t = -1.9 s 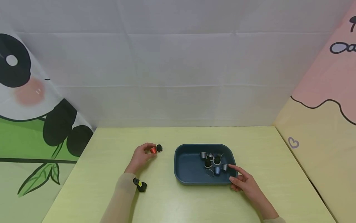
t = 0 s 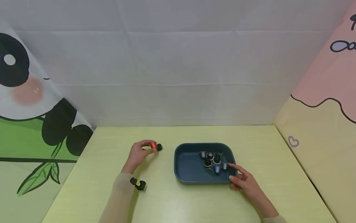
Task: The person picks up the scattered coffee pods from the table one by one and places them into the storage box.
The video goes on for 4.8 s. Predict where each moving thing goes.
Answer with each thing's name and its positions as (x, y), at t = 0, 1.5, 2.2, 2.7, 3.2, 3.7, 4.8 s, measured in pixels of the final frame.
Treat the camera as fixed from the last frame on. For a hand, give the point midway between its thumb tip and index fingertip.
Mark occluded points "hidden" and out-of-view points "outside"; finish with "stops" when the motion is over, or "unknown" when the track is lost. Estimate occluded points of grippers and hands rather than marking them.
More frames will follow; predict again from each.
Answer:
red coffee pod: (153, 145) (164, 144) (174, 144) (186, 142) (196, 140) (202, 139) (214, 156)
left hand: (151, 146) (161, 145) (170, 145) (183, 142) (192, 141) (198, 140) (209, 157)

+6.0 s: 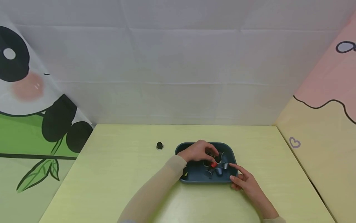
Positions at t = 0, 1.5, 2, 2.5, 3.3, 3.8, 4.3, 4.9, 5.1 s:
left hand: (211, 158) (195, 140) (179, 139) (165, 138) (156, 141) (157, 142) (156, 144) stops

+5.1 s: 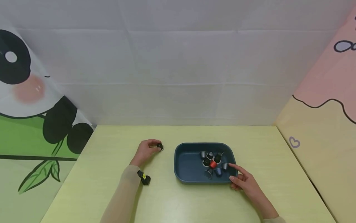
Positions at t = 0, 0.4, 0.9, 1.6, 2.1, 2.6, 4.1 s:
black coffee pod: (160, 146) (161, 145) (163, 141) (173, 136) (187, 138) (199, 140) (220, 160)
left hand: (156, 145) (157, 145) (159, 140) (169, 136) (184, 137) (196, 139) (215, 159)

